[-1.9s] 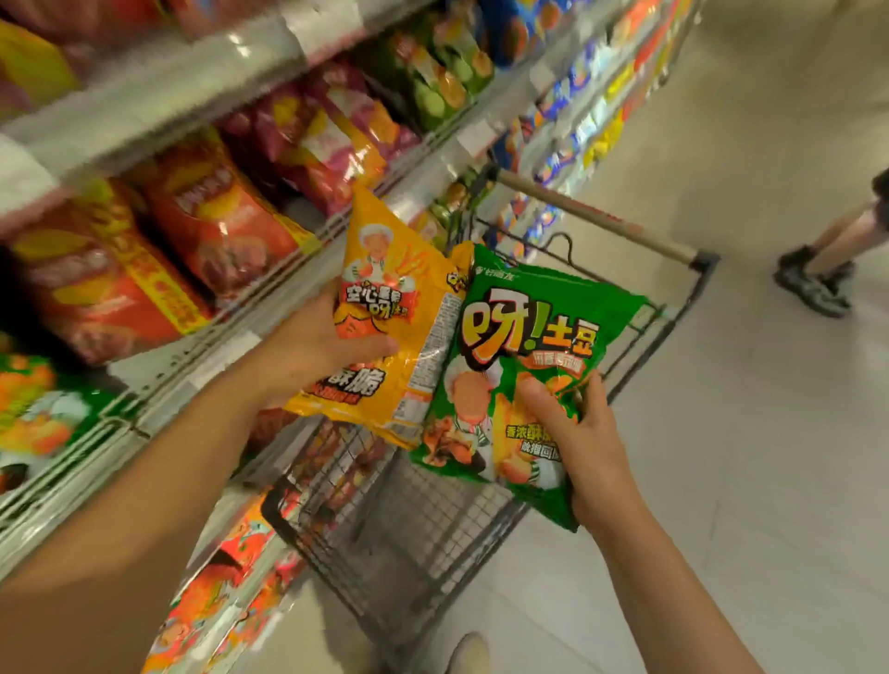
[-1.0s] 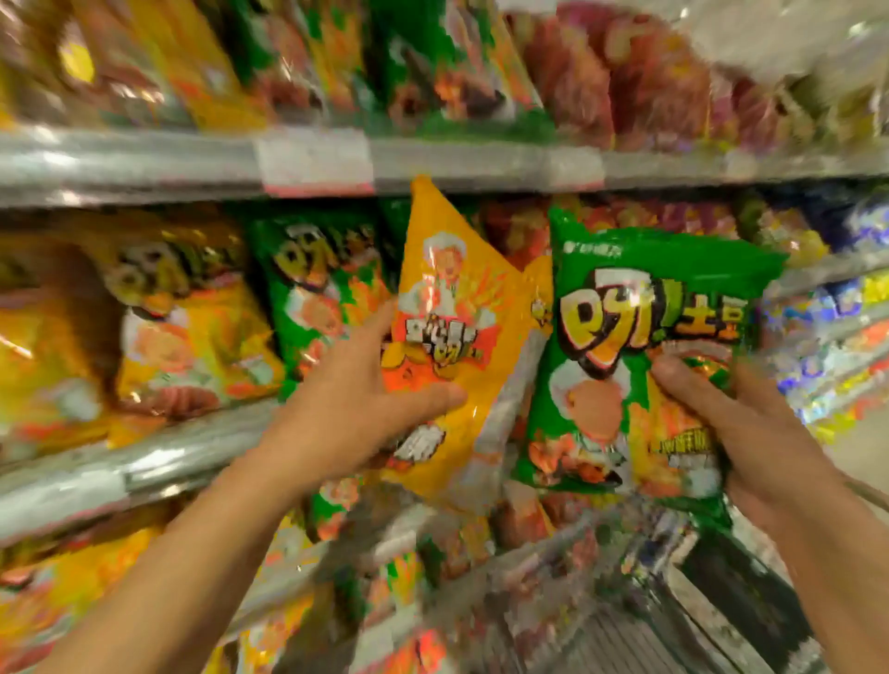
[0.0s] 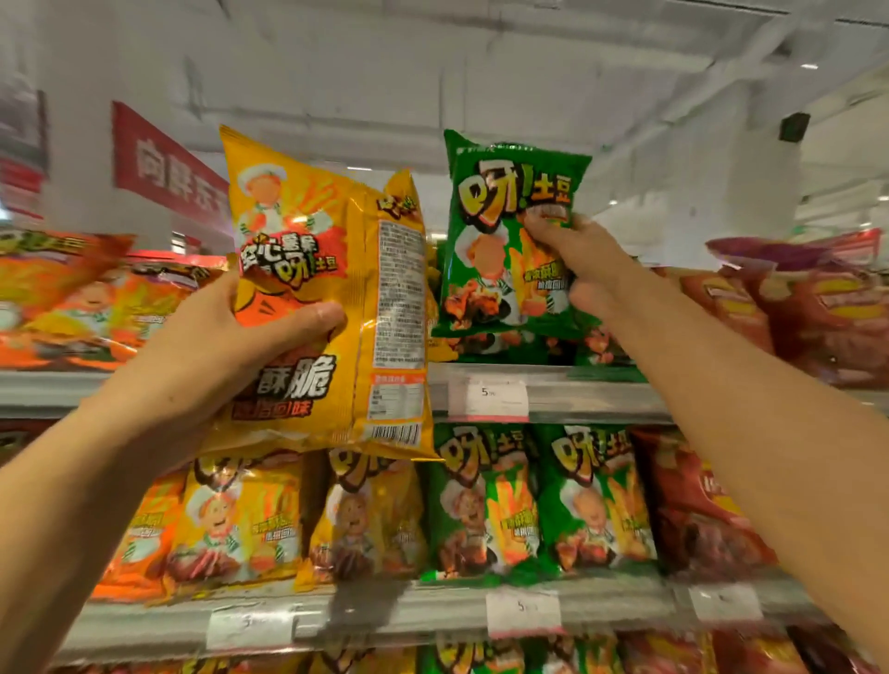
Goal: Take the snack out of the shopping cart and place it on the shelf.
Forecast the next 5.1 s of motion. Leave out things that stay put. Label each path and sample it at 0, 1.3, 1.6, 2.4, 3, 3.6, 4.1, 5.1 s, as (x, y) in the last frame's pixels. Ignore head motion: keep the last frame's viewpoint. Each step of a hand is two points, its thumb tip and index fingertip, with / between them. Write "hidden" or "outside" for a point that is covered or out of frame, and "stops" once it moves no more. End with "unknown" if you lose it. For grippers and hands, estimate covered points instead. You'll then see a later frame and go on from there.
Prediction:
green potato snack bag: (511, 239) (510, 307) (525, 304) stops
yellow potato snack bag: (331, 299) (363, 322) (315, 272) (441, 266) (408, 288) (416, 298) (413, 314) (409, 311)
left hand: (346, 320)/(328, 296) (375, 303)/(361, 287) (312, 245)/(282, 230) (375, 374)/(358, 311) (365, 338)/(349, 278) (406, 302)/(348, 235) (435, 325)/(390, 260) (236, 379)/(216, 310)
right hand: (520, 228)/(523, 228) (474, 304)/(472, 277) (419, 301)/(414, 265) (439, 297)/(438, 288) (403, 307)/(421, 279) (418, 244)/(445, 220) (387, 271)/(422, 253) (221, 245)/(234, 220)

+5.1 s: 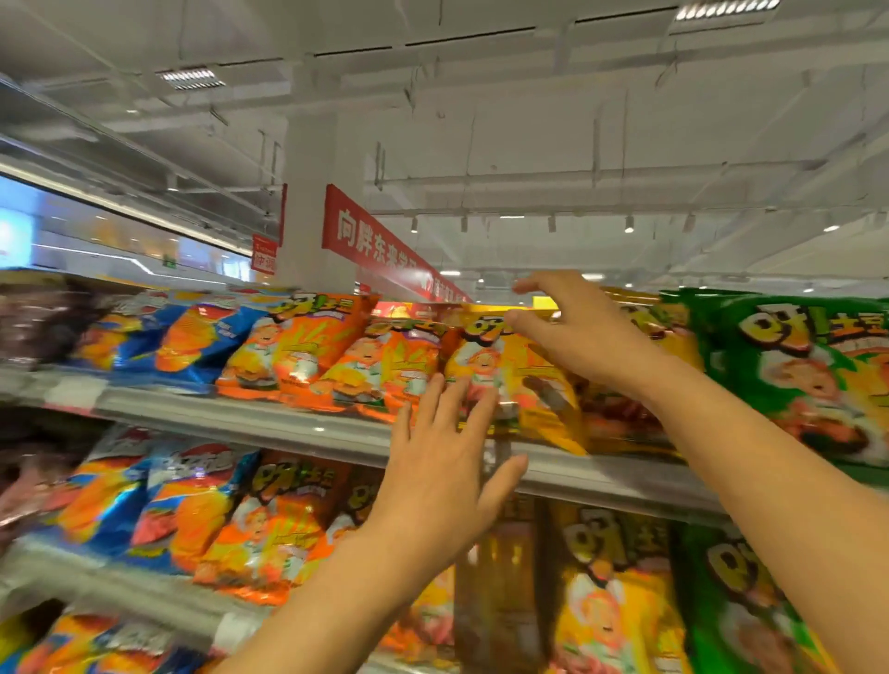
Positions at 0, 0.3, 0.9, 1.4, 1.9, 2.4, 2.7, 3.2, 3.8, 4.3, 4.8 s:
left hand: (523, 451)/(495, 374) (292, 443)/(284, 376) (71, 389)/(74, 344) (107, 369)/(121, 331) (87, 374)/(133, 347) (72, 375)/(116, 349) (65, 382)/(124, 347) (71, 373)/(126, 360) (79, 369)/(129, 375) (104, 347)/(116, 310) (89, 367)/(107, 334)
right hand: (504, 311)/(507, 285) (330, 332)/(343, 308) (143, 302)/(155, 278) (137, 313)/(159, 306) (130, 331)/(152, 305) (161, 345)/(175, 299) (160, 313)/(172, 296) (217, 300)/(220, 283) (225, 294)/(234, 286) (208, 287)/(225, 294) (198, 288)/(215, 287)

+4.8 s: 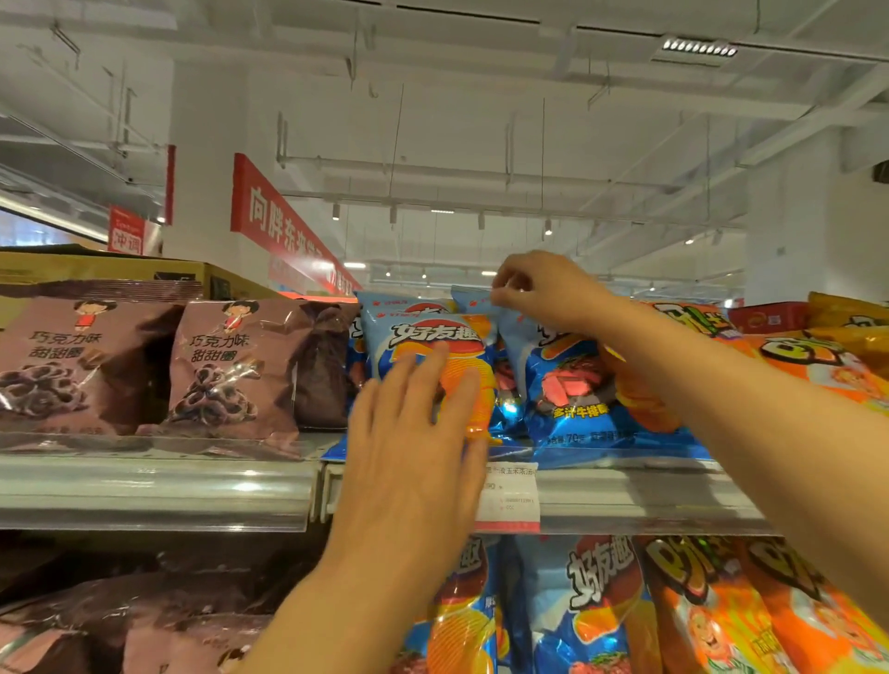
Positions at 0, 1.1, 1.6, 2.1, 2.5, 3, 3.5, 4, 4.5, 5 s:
left hand: (475, 444)/(467, 379) (764, 489)/(688, 458) (752, 454)/(677, 459) (762, 462)/(691, 442) outside/(803, 393) outside/(811, 361) outside outside outside outside
right hand: (492, 294)/(496, 292) (592, 331)/(565, 329) (617, 357)/(583, 320) (613, 353)/(585, 311) (728, 316)/(700, 302) (775, 304)/(744, 286) outside outside outside outside

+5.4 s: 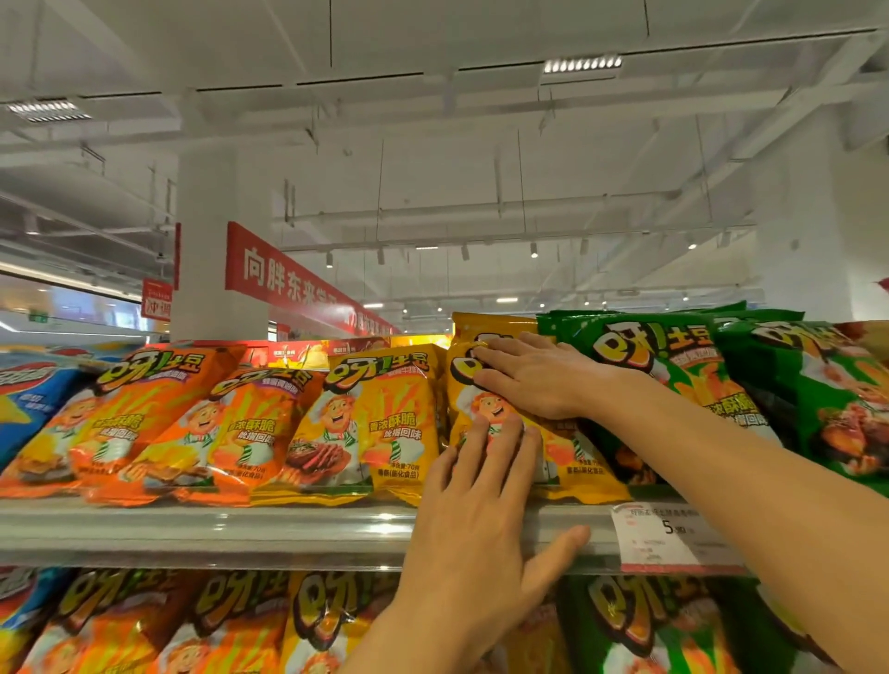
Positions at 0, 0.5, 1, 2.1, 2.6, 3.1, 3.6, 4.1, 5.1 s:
left hand: (590, 522)/(538, 415) (664, 513)/(612, 453) (808, 528)/(734, 437) (844, 538)/(762, 434) outside outside outside outside outside/(302, 663)
right hand: (473, 370)/(472, 344) (641, 412)/(641, 362) (651, 335)/(640, 317) (808, 456)/(791, 411) outside/(853, 667) outside/(872, 658) outside outside outside/(405, 659)

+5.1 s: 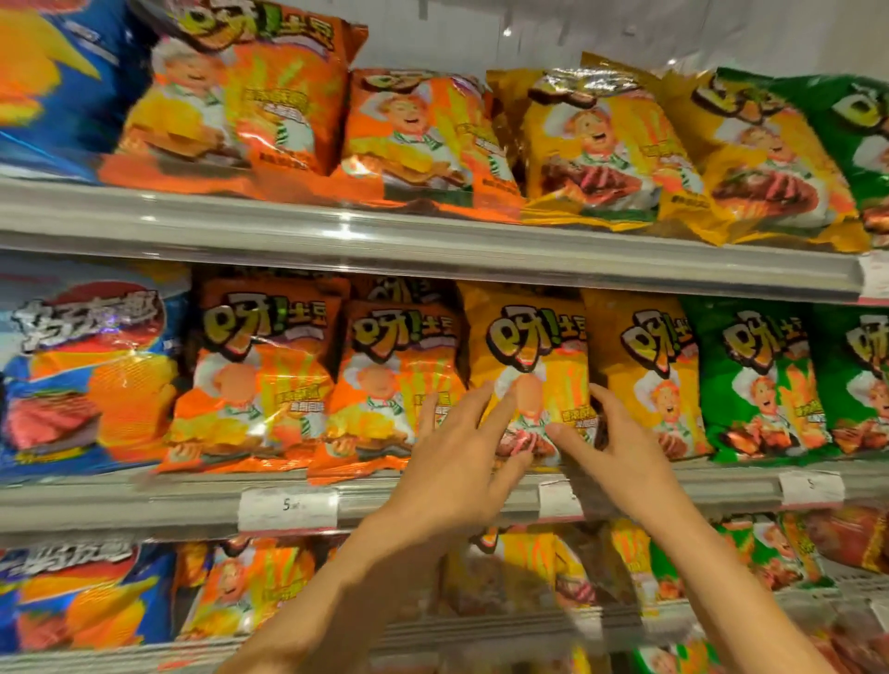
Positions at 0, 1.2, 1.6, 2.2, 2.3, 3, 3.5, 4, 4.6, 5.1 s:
left hand: (521, 448)/(511, 381) (450, 504)/(422, 427) (319, 408)/(275, 355) (285, 431)/(255, 340) (217, 418)/(169, 336) (117, 379)/(26, 301) (4, 374)/outside outside (167, 631)/(113, 586) (208, 596)/(139, 550)
right hand: (547, 423)/(577, 382) (393, 301)/(414, 296) (415, 393)/(421, 364) (396, 392)/(415, 356) (379, 392)/(401, 350) (79, 398)/(123, 360) (75, 351)/(79, 296) (87, 368)/(98, 292) (313, 641)/(310, 573) (342, 624)/(353, 557)

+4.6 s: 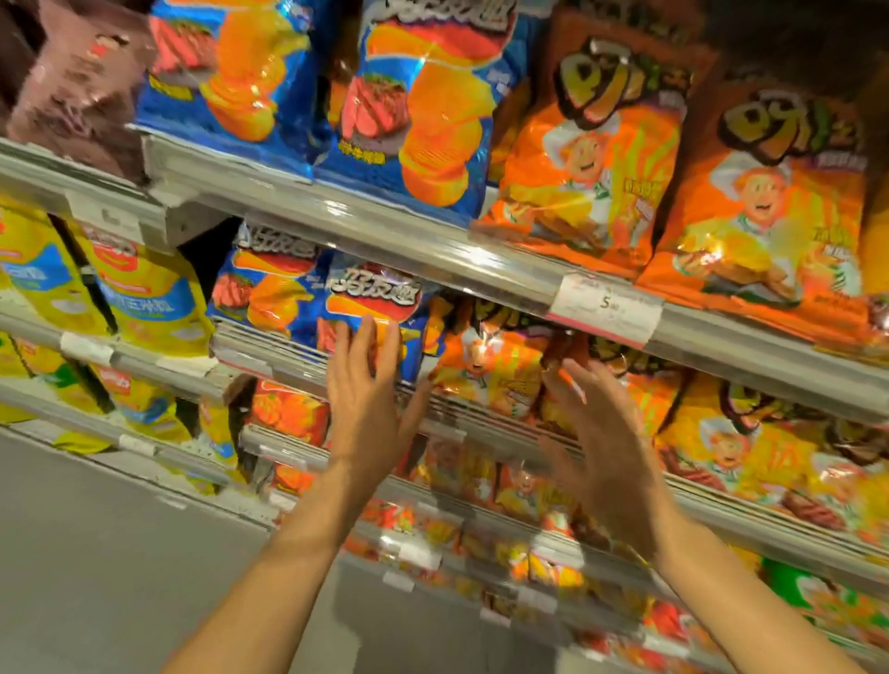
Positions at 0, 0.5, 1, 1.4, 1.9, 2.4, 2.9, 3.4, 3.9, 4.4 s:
left hand: (427, 376)/(391, 324) (455, 363)/(408, 302) (513, 451)/(487, 382) (516, 472)/(489, 396) (720, 516)/(718, 452) (833, 550)/(815, 481) outside outside outside (743, 649)/(735, 589)
right hand: (548, 434)/(557, 379) (552, 432)/(575, 383) (547, 433)/(570, 374) (563, 469)/(576, 417) (716, 531)/(728, 463) (860, 575)/(885, 511) outside outside outside (855, 632)/(860, 602)

